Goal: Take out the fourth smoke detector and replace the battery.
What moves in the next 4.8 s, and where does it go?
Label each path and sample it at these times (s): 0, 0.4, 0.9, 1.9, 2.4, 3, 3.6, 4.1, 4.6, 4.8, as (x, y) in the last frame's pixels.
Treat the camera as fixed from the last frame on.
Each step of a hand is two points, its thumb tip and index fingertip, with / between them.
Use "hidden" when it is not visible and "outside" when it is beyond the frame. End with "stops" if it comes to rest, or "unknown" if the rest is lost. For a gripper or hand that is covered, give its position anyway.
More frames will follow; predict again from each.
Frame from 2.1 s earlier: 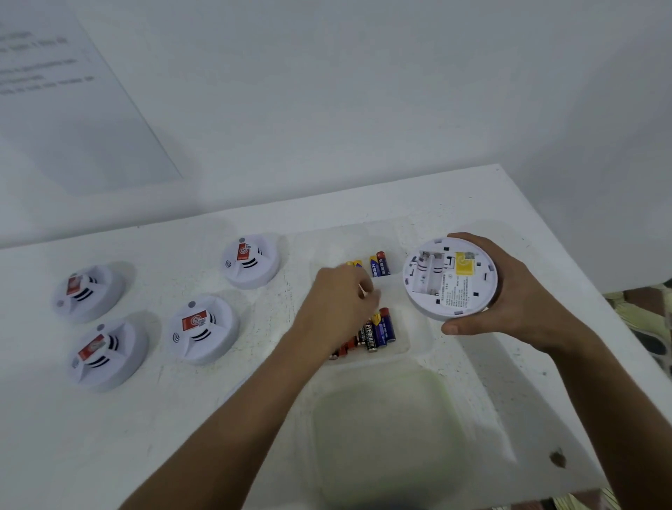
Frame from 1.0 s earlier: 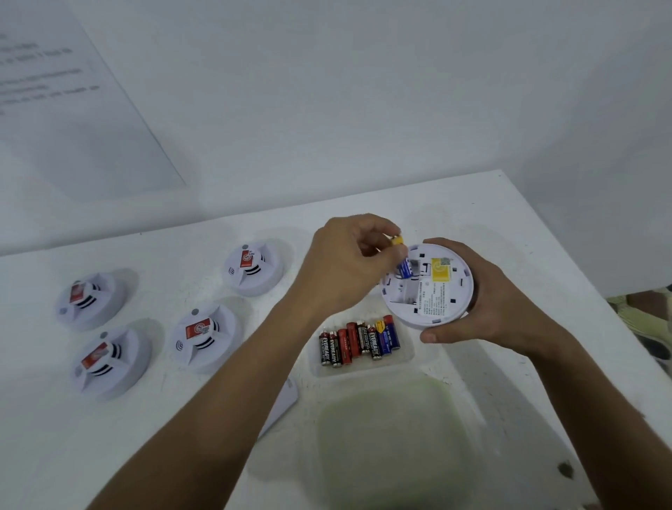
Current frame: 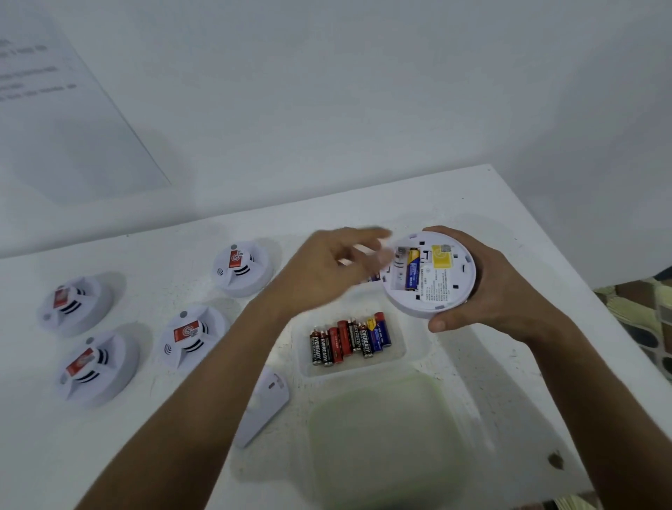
white round smoke detector: (428, 273) (435, 276) (417, 282) (294, 341) (298, 337) (256, 351) (106, 397) (68, 399) (59, 389) (66, 386)
white plastic cover plate: (262, 405) (262, 405) (262, 405) (262, 405) (262, 405) (222, 418) (114, 389) (89, 386) (86, 375) (93, 373)
blue and yellow battery: (413, 269) (420, 272) (402, 278) (277, 342) (282, 338) (240, 353) hidden hidden hidden hidden
blue and yellow battery: hidden (355, 277) (348, 241) (244, 364) (249, 359) (195, 378) hidden hidden hidden hidden
left hand: (391, 258)/(394, 235) (363, 267)/(351, 260) (345, 233)/(343, 223) (271, 369)/(237, 316) (240, 383)/(212, 348) (214, 472)/(198, 421) (51, 461)/(76, 375) (23, 452)/(45, 371) (10, 434)/(43, 360) (21, 430)/(48, 357)
right hand: (433, 325)/(418, 238) (436, 328)/(425, 243) (417, 337)/(408, 250) (309, 400)/(278, 308) (310, 402)/(282, 301) (269, 422)/(241, 318) (108, 466)/(97, 353) (63, 463)/(61, 354) (55, 444)/(52, 346) (66, 442)/(55, 347)

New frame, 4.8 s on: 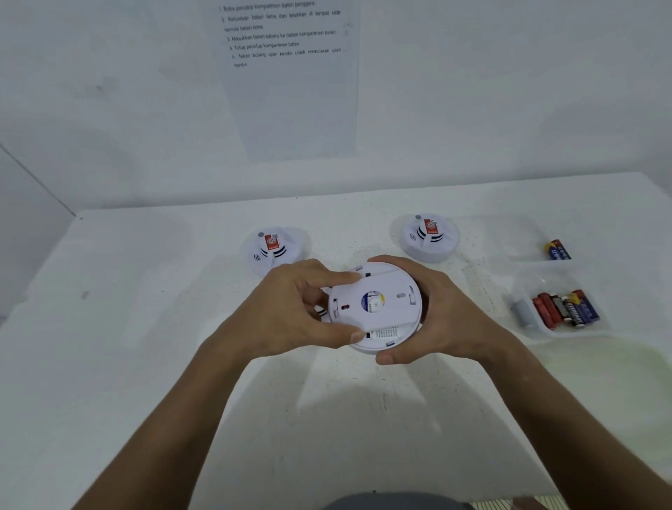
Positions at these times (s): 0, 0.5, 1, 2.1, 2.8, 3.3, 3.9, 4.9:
white round smoke detector: (377, 306) (378, 305) (373, 295) (367, 299) (368, 296) (366, 295) (367, 290) (366, 286)
white plastic cover plate: (374, 302) (374, 302) (388, 295) hidden hidden hidden hidden hidden
left hand: (358, 335)/(362, 278) (357, 334)/(362, 274) (358, 314)/(350, 243) (358, 339)/(353, 264) (357, 335)/(355, 260) (357, 333)/(355, 260) (359, 322)/(354, 255) (365, 322)/(359, 248)
right hand: (378, 354)/(365, 271) (380, 353)/(361, 267) (376, 341)/(367, 247) (369, 341)/(368, 261) (370, 340)/(368, 258) (369, 338)/(366, 256) (371, 334)/(369, 253) (369, 330)/(367, 250)

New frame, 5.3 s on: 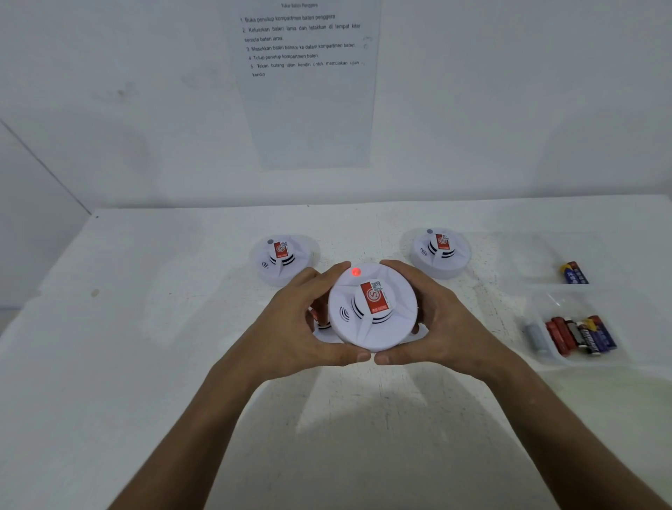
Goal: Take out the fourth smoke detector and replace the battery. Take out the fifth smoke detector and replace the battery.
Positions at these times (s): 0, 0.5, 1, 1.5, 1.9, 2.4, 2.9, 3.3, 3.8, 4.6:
white round smoke detector: (373, 306) (373, 304) (372, 289) (362, 243) (358, 250) stops
white round smoke detector: (441, 252) (441, 252) (441, 252) (441, 252) (441, 252) (441, 252) (438, 252) (470, 237) (651, 246) (650, 287)
white plastic cover plate: hidden hidden hidden hidden hidden hidden hidden hidden (634, 241) (638, 284)
left hand: (372, 342)/(364, 267) (370, 340)/(366, 264) (370, 331)/(369, 252) (360, 269)/(355, 235) (354, 279)/(342, 255) (398, 255)/(384, 209) (434, 279)/(423, 247) (469, 267)/(454, 202) (633, 280)/(621, 218) (650, 318)/(633, 262)
right hand: (374, 352)/(375, 267) (374, 350)/(376, 265) (375, 335)/(376, 256) (365, 276)/(368, 227) (362, 280)/(366, 245) (411, 262)/(429, 213) (437, 283)/(447, 259) (473, 280)/(457, 216) (643, 310)/(606, 216) (635, 339)/(616, 247)

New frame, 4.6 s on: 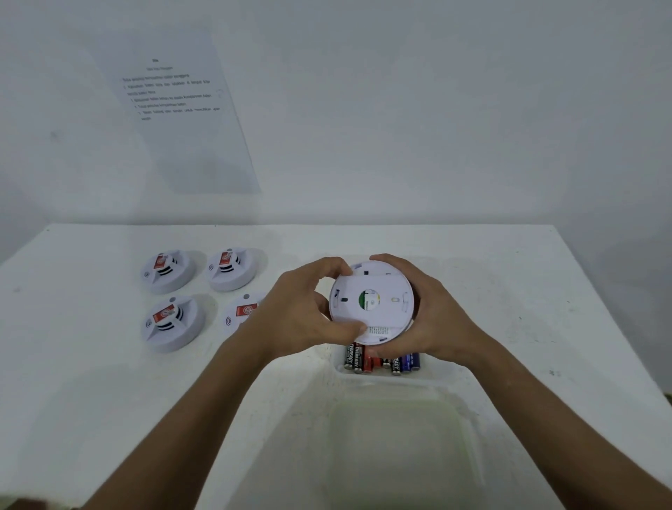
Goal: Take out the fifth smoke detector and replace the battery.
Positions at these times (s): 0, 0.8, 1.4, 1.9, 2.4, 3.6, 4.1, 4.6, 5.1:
white round smoke detector: (372, 302) (358, 310) (401, 302) (388, 323) (423, 336) (498, 310) (489, 320) (466, 322) (461, 324)
white plastic cover plate: (370, 300) (355, 304) (291, 358) hidden hidden hidden (321, 351) stops
green battery: hidden hidden (379, 301) (363, 322) (396, 336) (422, 320) (426, 359) stops
green battery: hidden hidden (388, 302) (373, 322) (408, 335) (484, 305) (474, 316) (450, 318) (446, 319)
left hand: (364, 329)/(357, 279) (352, 342)/(336, 298) (299, 391)/(278, 354) (353, 339)/(353, 311) (398, 356)/(394, 331) (421, 317)/(418, 310) (425, 332)/(424, 317) (442, 328)/(450, 299) (447, 335)/(447, 300)
right hand: (368, 350)/(368, 266) (362, 355)/(352, 278) (403, 355)/(393, 274) (390, 375)/(377, 287) (422, 386)/(412, 297) (482, 358)/(495, 281) (475, 369)/(484, 290) (458, 372)/(458, 285) (450, 366)/(453, 285)

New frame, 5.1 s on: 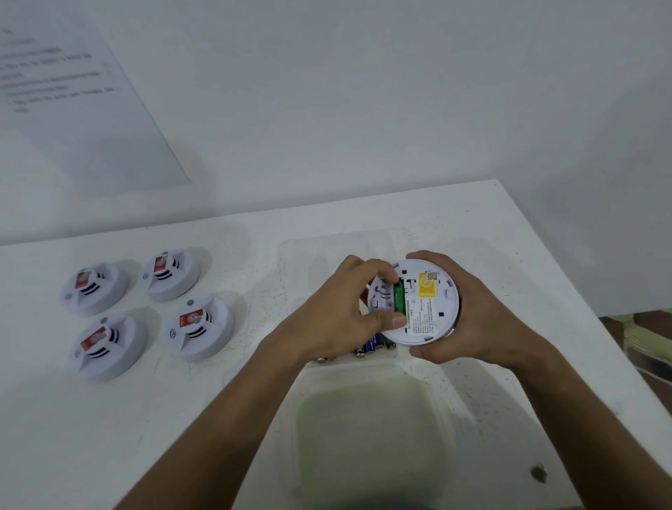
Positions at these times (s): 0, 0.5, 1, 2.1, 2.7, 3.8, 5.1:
white round smoke detector: (414, 302) (416, 291) (449, 285) (448, 282) (422, 282) (424, 278) (411, 283)
blue and yellow battery: (372, 272) (372, 272) (372, 272) (373, 272) (397, 259) (411, 275) (395, 282)
green battery: (399, 298) (391, 287) (379, 322) (384, 329) stops
left hand: (403, 313)/(399, 277) (393, 281)/(382, 274) (387, 311)/(381, 302) (380, 269)/(373, 262) (404, 254)/(399, 241) (407, 276)/(406, 247) (382, 282)/(384, 269)
right hand: (408, 346)/(402, 260) (408, 334)/(401, 255) (444, 333)/(441, 252) (442, 329)/(443, 251) (416, 327)/(414, 248) (423, 323)/(414, 247) (409, 334)/(401, 252)

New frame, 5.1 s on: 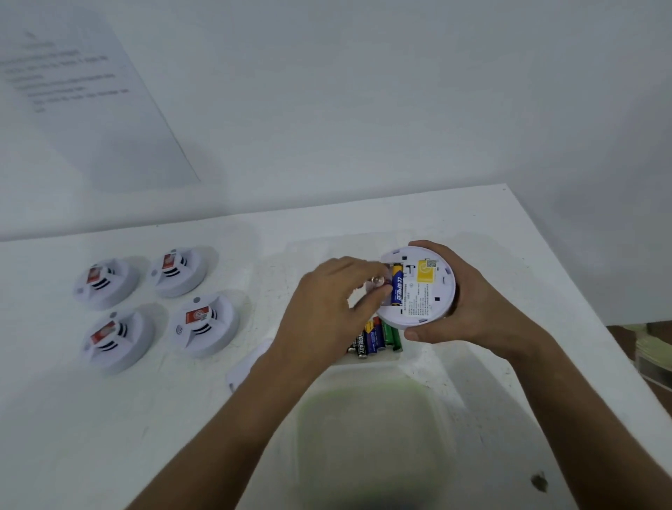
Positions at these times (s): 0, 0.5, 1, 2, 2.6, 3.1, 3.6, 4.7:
white round smoke detector: (414, 286) (369, 305) (319, 329) (293, 321) (202, 337) (181, 337) (172, 334) (178, 324)
white plastic cover plate: (246, 369) (246, 369) (239, 372) (225, 378) (204, 329) (176, 333) (183, 327) hidden
blue and yellow battery: (397, 285) (354, 303) (304, 331) (279, 324) hidden hidden hidden hidden
dark blue and red battery: (374, 283) (339, 306) (290, 332) (267, 327) hidden hidden hidden hidden
left hand: (384, 284)/(386, 271) (344, 322)/(335, 284) (296, 343)/(254, 284) (231, 411)/(201, 391) (177, 371)/(185, 310) (147, 372)/(168, 304) (140, 368)/(167, 303) (145, 372)/(166, 288)
right hand: (410, 337)/(404, 255) (372, 359)/(359, 272) (330, 385)/(303, 294) (299, 378)/(280, 288) (204, 389)/(190, 301) (173, 393)/(177, 298) (161, 385)/(169, 295) (179, 376)/(187, 286)

